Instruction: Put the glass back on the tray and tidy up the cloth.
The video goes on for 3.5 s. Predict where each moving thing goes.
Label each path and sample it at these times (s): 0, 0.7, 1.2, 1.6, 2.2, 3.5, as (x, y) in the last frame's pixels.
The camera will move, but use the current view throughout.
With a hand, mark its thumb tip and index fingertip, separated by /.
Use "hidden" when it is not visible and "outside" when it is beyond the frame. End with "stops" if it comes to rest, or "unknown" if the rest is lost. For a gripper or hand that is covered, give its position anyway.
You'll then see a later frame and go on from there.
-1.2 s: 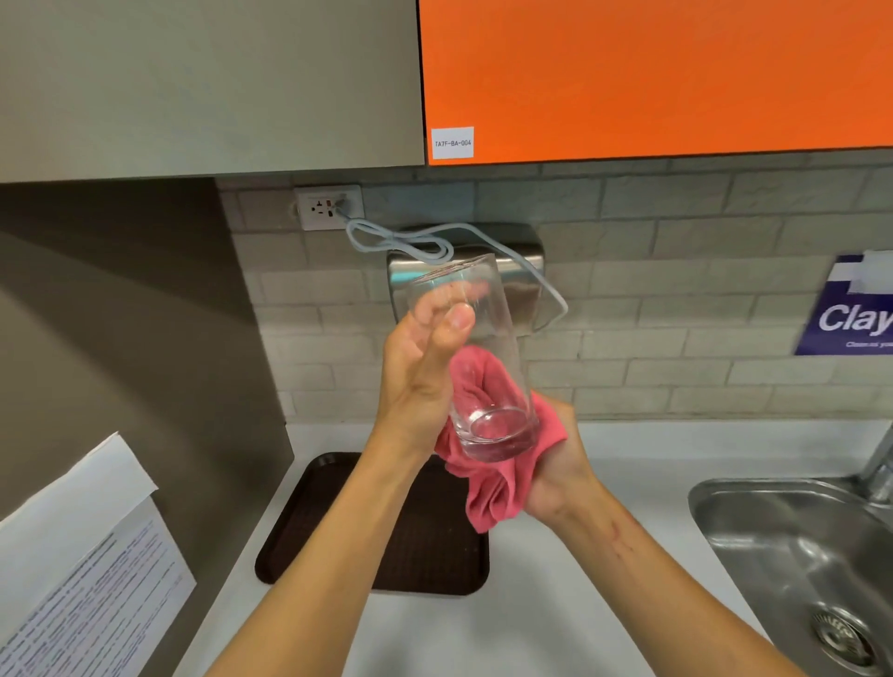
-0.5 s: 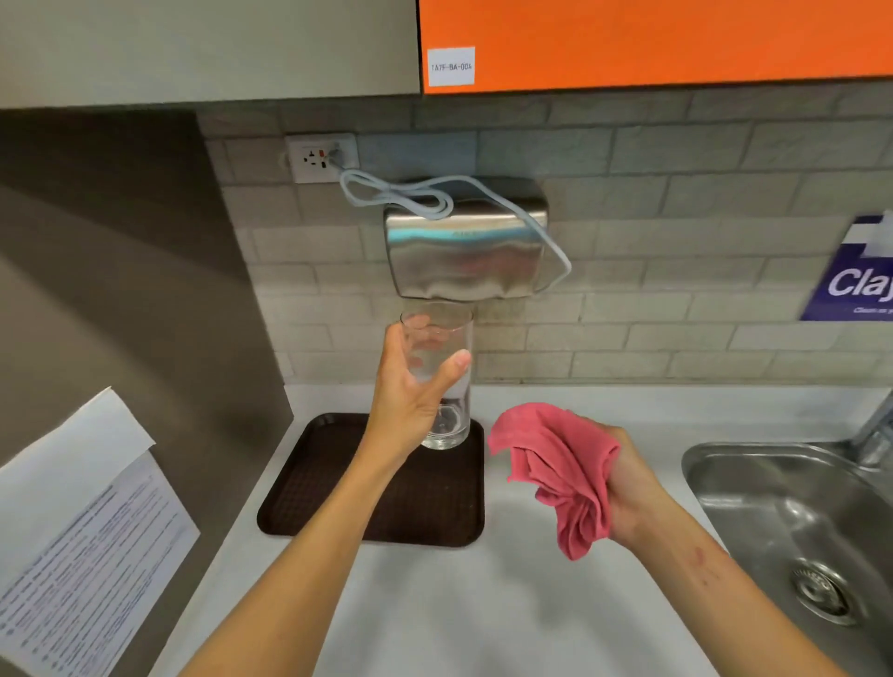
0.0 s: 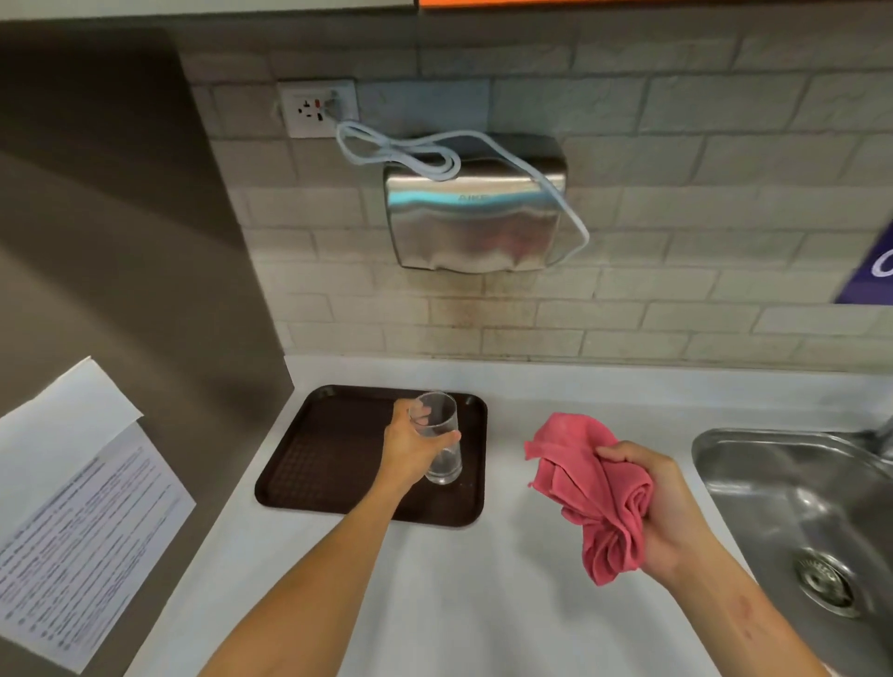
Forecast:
clear drinking glass: (438, 438) (452, 463) stops
pink cloth: (593, 489) (573, 479) (564, 429) (554, 388) (564, 393) (537, 511)
left hand: (459, 440)/(426, 409) (475, 477)/(436, 433) (626, 475)/(582, 399) (532, 369)/(549, 384) (545, 377)/(532, 341) (530, 532)/(522, 488)
right hand: (592, 456)/(569, 454) (578, 442)/(560, 449) (563, 385)/(523, 411) (602, 341)/(539, 378) (585, 344)/(576, 352) (543, 525)/(551, 490)

